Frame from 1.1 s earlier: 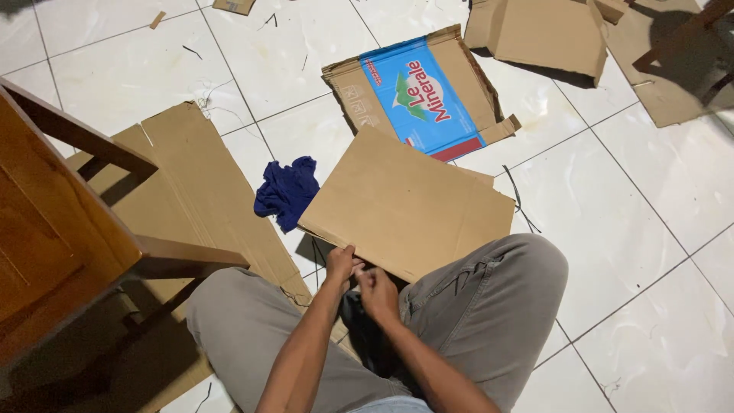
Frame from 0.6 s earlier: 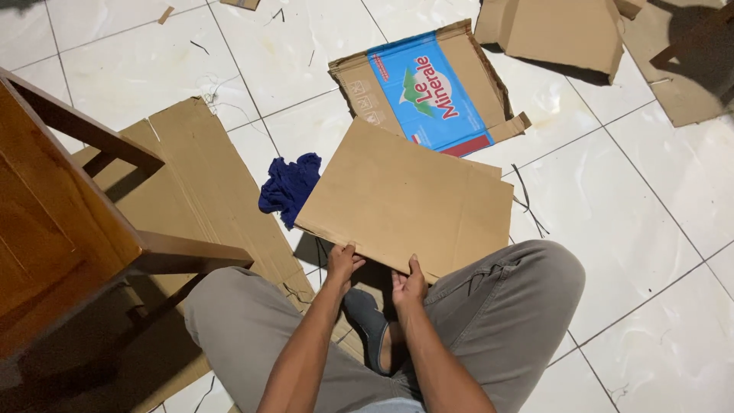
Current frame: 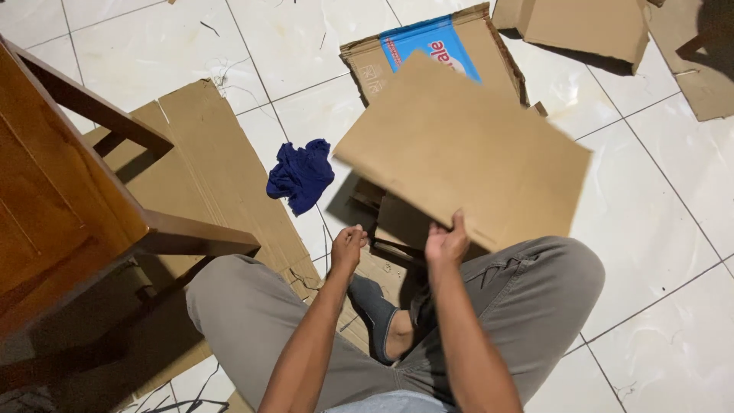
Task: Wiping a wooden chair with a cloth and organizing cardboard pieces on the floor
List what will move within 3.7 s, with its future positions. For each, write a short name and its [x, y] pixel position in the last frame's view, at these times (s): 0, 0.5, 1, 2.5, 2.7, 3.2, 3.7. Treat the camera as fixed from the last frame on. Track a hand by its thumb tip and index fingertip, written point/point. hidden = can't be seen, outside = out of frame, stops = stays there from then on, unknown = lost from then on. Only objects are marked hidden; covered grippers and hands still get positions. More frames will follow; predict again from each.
large plain cardboard sheet: [461, 153] [488, 148] stops
folded cardboard strip: [399, 251] [403, 253] [411, 246] [292, 230] [239, 253] [205, 269] [199, 263]
left hand: [361, 226]/[360, 229] [371, 238]/[367, 238] [371, 239]/[365, 238] [286, 236]/[276, 223] [240, 265]/[222, 257] [206, 275]/[188, 276] [201, 262]/[169, 261]
right hand: [460, 211]/[468, 217] [407, 239]/[414, 233] [410, 248]/[412, 246] [313, 223]/[307, 198] [266, 241]/[247, 214] [221, 246]/[193, 225] [211, 254]/[185, 228]

